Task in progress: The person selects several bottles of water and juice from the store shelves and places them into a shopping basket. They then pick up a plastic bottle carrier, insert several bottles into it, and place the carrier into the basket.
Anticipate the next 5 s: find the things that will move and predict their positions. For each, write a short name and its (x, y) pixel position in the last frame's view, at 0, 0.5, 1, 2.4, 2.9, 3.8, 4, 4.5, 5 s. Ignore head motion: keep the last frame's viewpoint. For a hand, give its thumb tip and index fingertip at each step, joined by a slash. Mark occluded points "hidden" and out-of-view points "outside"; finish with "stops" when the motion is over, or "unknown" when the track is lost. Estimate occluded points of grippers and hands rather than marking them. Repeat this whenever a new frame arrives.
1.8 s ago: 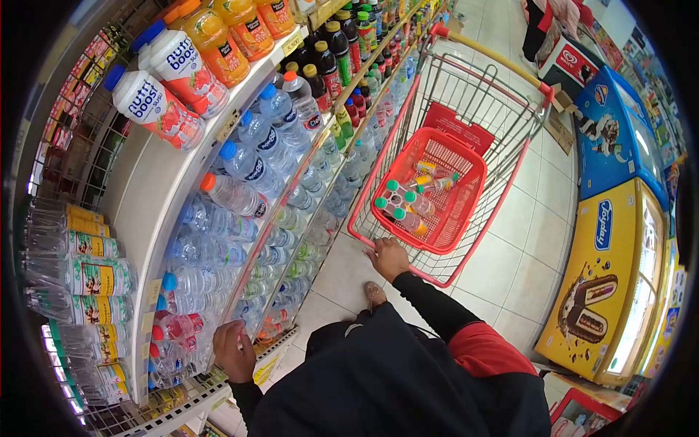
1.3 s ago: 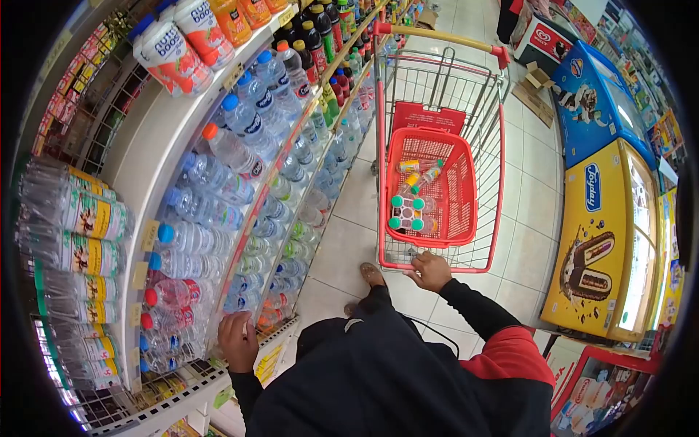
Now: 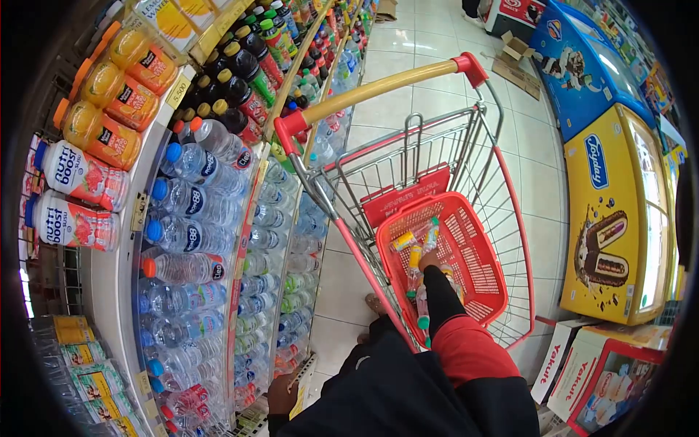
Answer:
small green-capped bottle with yellow label: (430, 236) (464, 246) outside (106, 429) (101, 411) (97, 401) stops
left hand: (297, 384)/(292, 377) (281, 375)/(276, 367) outside outside stops
right hand: (418, 255)/(433, 251) (472, 244)/(474, 239) unknown

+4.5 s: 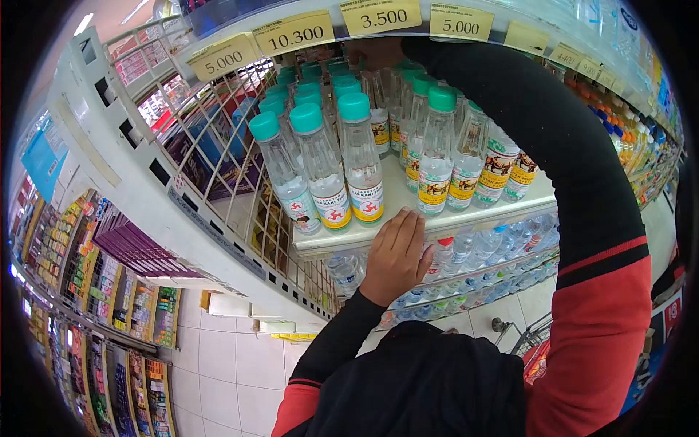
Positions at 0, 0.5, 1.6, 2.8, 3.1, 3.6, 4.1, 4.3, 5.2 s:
small green-capped bottle with yellow label: hidden hidden hidden (522, 371) (527, 376) (595, 328) (531, 266) (470, 159) (376, 136)
right hand: (369, 74)/(353, 63) (359, 72)/(349, 61) (422, 113)/(433, 87) (522, 367)/(532, 375) (537, 365)/(532, 368) (597, 355)/(607, 321) (569, 277)/(578, 246) (511, 171)/(525, 110) (368, 107)/(369, 79)

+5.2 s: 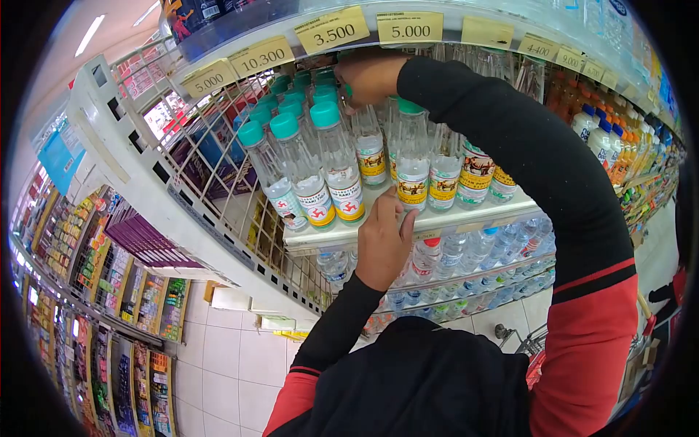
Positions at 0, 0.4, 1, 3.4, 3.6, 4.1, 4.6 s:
small green-capped bottle with yellow label: hidden hidden hidden hidden (619, 367) (560, 230) (373, 175)
left hand: (415, 216)/(398, 206) (419, 209)/(391, 200) (420, 217)/(392, 187) unknown

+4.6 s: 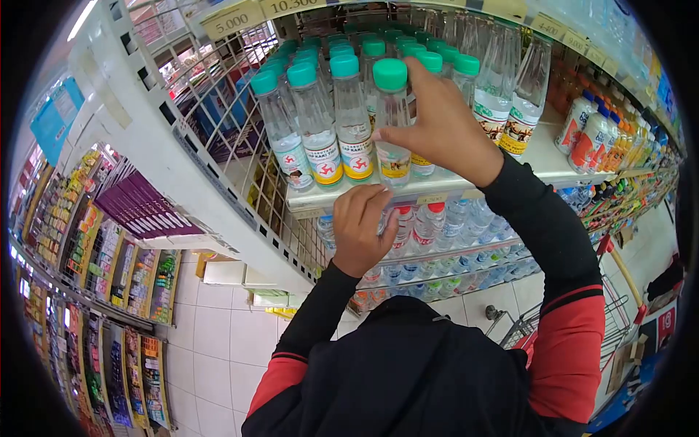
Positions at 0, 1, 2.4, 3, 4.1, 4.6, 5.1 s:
red-trimmed metal shopping cart: (568, 322) (568, 322) (568, 322) (568, 322) (574, 347) (597, 329) (603, 319)
left hand: (390, 211)/(387, 192) (407, 209)/(397, 181) (424, 217)/(406, 173) (382, 253)/(379, 236) (379, 316)/(378, 312) (392, 320)/(389, 315) (412, 362)/(407, 358)
right hand: (381, 127)/(395, 71) (371, 87)/(376, 54) (362, 51)/(360, 48) (496, 148)/(487, 71) (522, 373)/(538, 365) (556, 333)/(561, 331) (563, 354)/(571, 346)

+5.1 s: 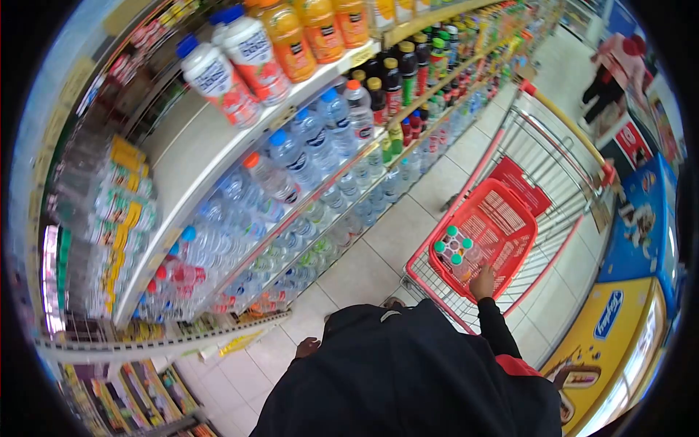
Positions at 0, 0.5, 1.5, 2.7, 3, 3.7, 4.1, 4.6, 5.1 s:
large green-capped clear bottle: hidden hidden (480, 248) (471, 315) (474, 313) (537, 356) (480, 314) (253, 306) (193, 257)
plastic-wrapped pack of green-capped bottles: (454, 251) (467, 253) (455, 256) (468, 298) (469, 292) (462, 264) (467, 256) (477, 246) (486, 236)
left hand: (319, 343)/(317, 340) (327, 367)/(324, 370) (333, 352)/(328, 345) (458, 299)/(478, 287) (465, 298)/(478, 285) (459, 281)/(471, 268) (411, 292)/(418, 270) (297, 339)/(279, 298) (193, 296)/(152, 282)
right hand: (469, 274)/(476, 260) (469, 239)/(473, 238) (455, 235)/(455, 235) (463, 323)/(464, 312) (473, 333)/(482, 308) (525, 363)/(524, 345) (479, 329)/(468, 309) (221, 336)/(203, 303) (183, 295)/(174, 245)

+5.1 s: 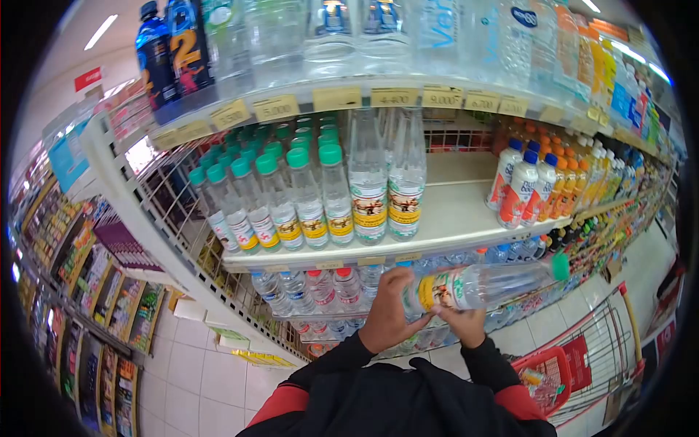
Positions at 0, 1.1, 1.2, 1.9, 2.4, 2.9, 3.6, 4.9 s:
large green-capped clear bottle: (481, 286) (437, 148) (435, 148) (404, 148) (400, 147) (400, 150) (405, 157) (412, 151)
left hand: (429, 313)/(412, 278) (426, 269)/(422, 253) (426, 269)/(422, 254) (418, 273)/(418, 262) (418, 269)/(420, 261) (413, 279)/(416, 270) (368, 300)/(366, 294) (353, 305)/(353, 299)
right hand: (431, 307)/(457, 267) (437, 176)/(435, 144) (433, 172)/(432, 142) (404, 165)/(410, 138) (402, 171)/(412, 149) (429, 124)/(409, 133) (408, 129)/(388, 139) (408, 154)/(394, 146)

